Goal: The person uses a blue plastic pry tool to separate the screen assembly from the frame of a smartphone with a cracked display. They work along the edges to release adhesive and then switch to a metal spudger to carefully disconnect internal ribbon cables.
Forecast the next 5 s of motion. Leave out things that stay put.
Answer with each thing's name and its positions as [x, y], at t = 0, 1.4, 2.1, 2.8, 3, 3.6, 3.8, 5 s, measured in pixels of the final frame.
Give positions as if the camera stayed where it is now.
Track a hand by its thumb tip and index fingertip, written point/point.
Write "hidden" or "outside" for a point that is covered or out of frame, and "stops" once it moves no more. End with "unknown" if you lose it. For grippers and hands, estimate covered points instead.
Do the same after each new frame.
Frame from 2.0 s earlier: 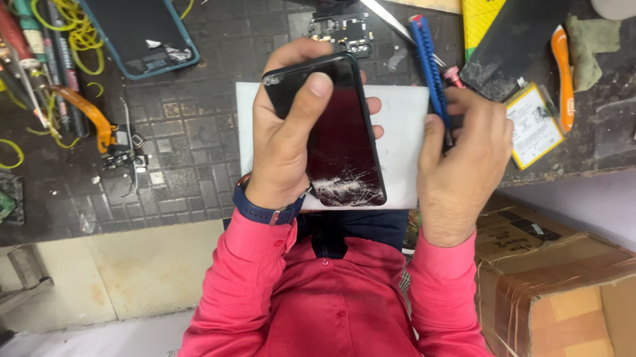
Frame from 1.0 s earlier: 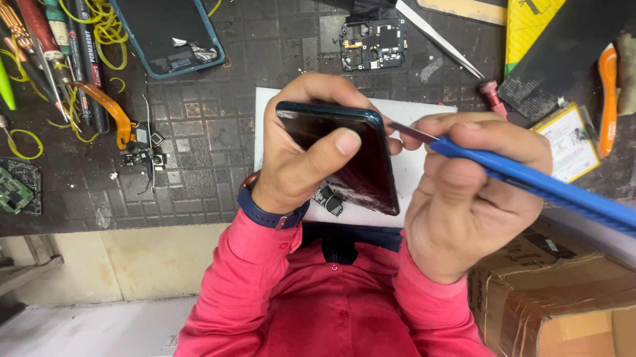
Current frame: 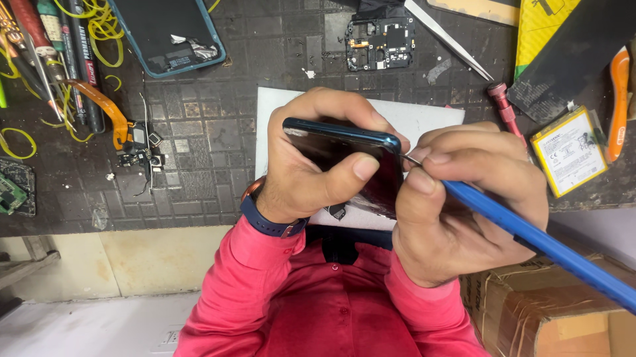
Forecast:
cracked smartphone with blue frame: [353, 169] [356, 175] [363, 198] [405, 206] [409, 205] [404, 207] [399, 209] [394, 209]
blue utility knife: [532, 236] [515, 162] [567, 220] [592, 224] [584, 213] [590, 232] [604, 242] [604, 253]
left hand: [369, 159]/[370, 129] [379, 191]/[378, 158] [402, 217]/[403, 182] [434, 222]/[447, 189] [436, 221]/[450, 189] [441, 228]/[447, 190] [436, 216]/[446, 189] [428, 211]/[446, 184]
right hand: [413, 160]/[450, 163] [423, 182]/[439, 174] [573, 246]/[539, 193] [544, 228]/[545, 201] [559, 225]/[555, 185] [538, 231]/[548, 208] [528, 241]/[538, 218] [497, 223]/[506, 215]

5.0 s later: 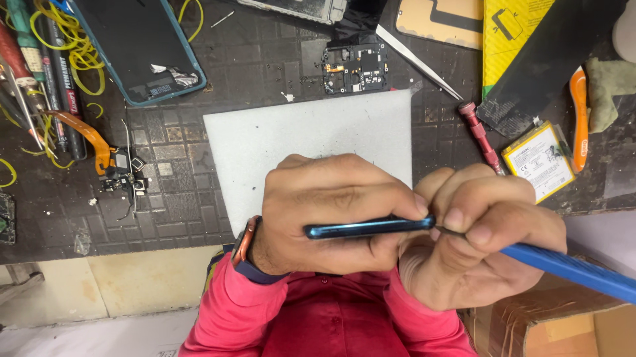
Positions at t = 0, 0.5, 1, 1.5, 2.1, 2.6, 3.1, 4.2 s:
cracked smartphone with blue frame: [370, 227] [366, 230] [314, 159] [304, 156] [312, 180] [413, 205] [389, 230] [385, 206]
blue utility knife: [556, 266] [548, 179] [554, 221] [535, 253] [517, 329] [610, 336] [576, 286] [558, 223]
left hand: [402, 227]/[416, 203] [399, 231]/[413, 210] [276, 109]/[278, 71] [217, 86]/[247, 69] [212, 105]/[229, 84] [325, 169]/[248, 96] [419, 220]/[336, 180] [408, 192]/[307, 143]
right hand: [461, 240]/[472, 231] [458, 221]/[457, 217] [491, 222]/[486, 217] [464, 250]/[462, 241] [436, 322]/[433, 279] [423, 244]/[498, 276] [405, 268]/[468, 277] [512, 240]/[527, 230]

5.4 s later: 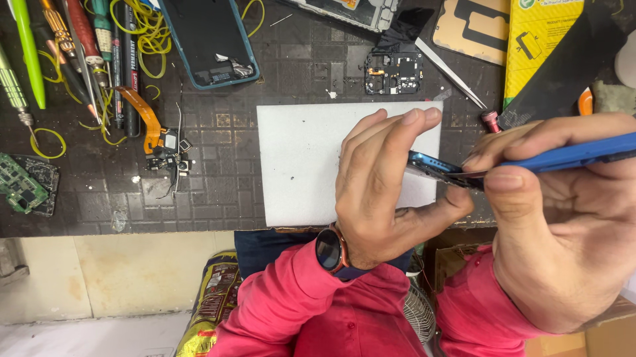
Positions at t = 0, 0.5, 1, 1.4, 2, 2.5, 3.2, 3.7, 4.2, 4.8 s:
cracked smartphone with blue frame: [442, 171] [433, 161] [438, 155] [431, 160] [423, 161] [428, 168] [433, 170] [442, 174] [440, 177] [435, 172]
blue utility knife: [566, 156] [560, 175] [558, 188] [547, 166] [547, 168] [549, 224] [551, 198] [554, 187] [558, 181] [544, 216]
left hand: [463, 175]/[410, 114] [462, 172]/[387, 128] [462, 177]/[388, 142] [459, 176]/[389, 147] [445, 178]/[425, 163] [444, 182]/[416, 163] [441, 186]/[418, 163] [460, 185]/[416, 151] [434, 183]/[414, 153] [440, 187]/[415, 151]
right hand: [495, 165]/[527, 153] [500, 161]/[533, 165] [495, 156]/[533, 163] [491, 155]/[532, 153] [481, 160]/[529, 151] [486, 179]/[540, 183] [466, 174]/[509, 175] [455, 193]/[478, 158] [492, 184]/[503, 157] [455, 181]/[478, 168]

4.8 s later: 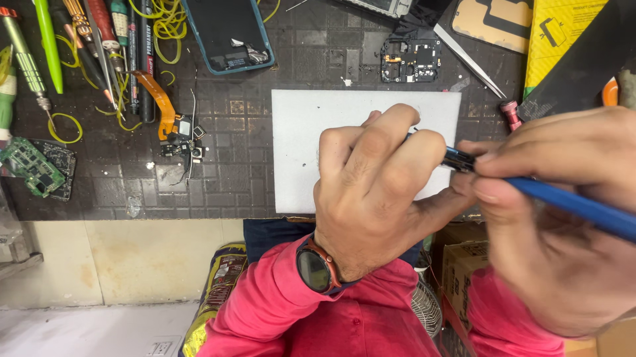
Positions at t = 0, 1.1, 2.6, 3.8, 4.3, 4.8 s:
cracked smartphone with blue frame: [454, 159] [457, 142] [457, 145] [433, 135] [429, 128] [439, 134]
blue utility knife: [571, 203] [578, 142] [593, 164] [577, 94] [601, 127] [609, 189]
left hand: [457, 176]/[435, 135] [448, 160]/[464, 136] [469, 162]/[462, 138] [465, 149]/[478, 141] [463, 152]/[469, 130] [471, 161]/[471, 135]
right hand: [476, 168]/[501, 154] [497, 150]/[509, 135] [503, 164]/[515, 148] [491, 138]/[493, 129] [514, 141]/[502, 128] [545, 163]/[542, 157]

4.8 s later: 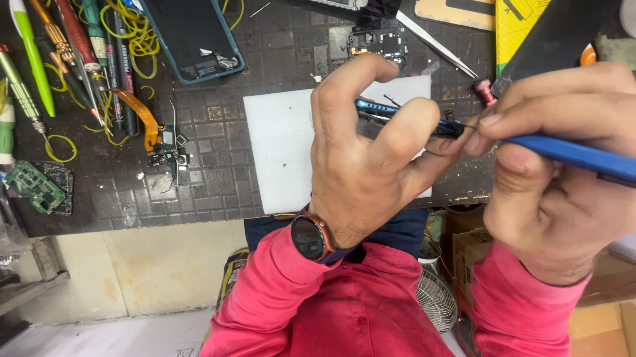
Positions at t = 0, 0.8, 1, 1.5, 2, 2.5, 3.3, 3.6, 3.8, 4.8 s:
cracked smartphone with blue frame: [402, 117] [398, 123] [400, 124] [404, 119] [394, 120] [392, 122] stops
blue utility knife: [566, 152] [551, 126] [553, 90] [552, 68] [572, 125] [574, 129] [558, 91] [549, 76] [550, 77] [556, 90]
left hand: [443, 141]/[425, 113] [446, 145]/[428, 121] [447, 152]/[430, 125] [432, 143]/[434, 129] [447, 139]/[425, 122] [438, 147]/[424, 125] [445, 155]/[426, 130] [441, 156]/[422, 132] [445, 147]/[426, 127] [441, 150]/[426, 131]
right hand: [496, 132]/[504, 127] [471, 122]/[473, 127] [487, 121]/[472, 121] [485, 112]/[469, 114] [548, 144]/[508, 135] [546, 145]/[512, 126] [508, 121]/[478, 132] [500, 112]/[472, 129] [506, 110]/[476, 128] [511, 121]/[469, 135]

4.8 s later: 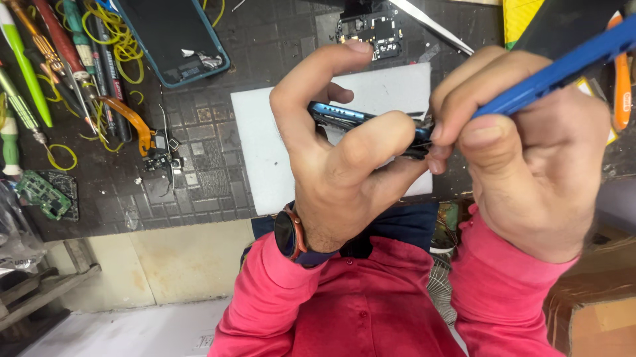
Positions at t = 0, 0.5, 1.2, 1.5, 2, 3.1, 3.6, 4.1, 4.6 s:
cracked smartphone with blue frame: [364, 121] [366, 121] [361, 121] [361, 122] [346, 122] [321, 149] [355, 155] [356, 154] [361, 155]
blue utility knife: [547, 79] [563, 159] [561, 192] [556, 178] [552, 138] [517, 174] [520, 170] [534, 215] [554, 181]
left hand: [430, 145]/[399, 131] [422, 144]/[399, 130] [422, 141]/[391, 131] [421, 141]/[394, 130] [403, 122]/[352, 128] [384, 159]/[295, 139] [419, 182]/[353, 173] [425, 191]/[365, 188] [441, 180]/[375, 188]
right hand: [482, 123]/[450, 133] [495, 173]/[475, 128] [483, 194]/[475, 147] [485, 183]/[470, 140] [509, 155]/[476, 137] [484, 190]/[466, 161] [426, 173]/[431, 154] [401, 191]/[418, 151] [429, 174]/[421, 166]

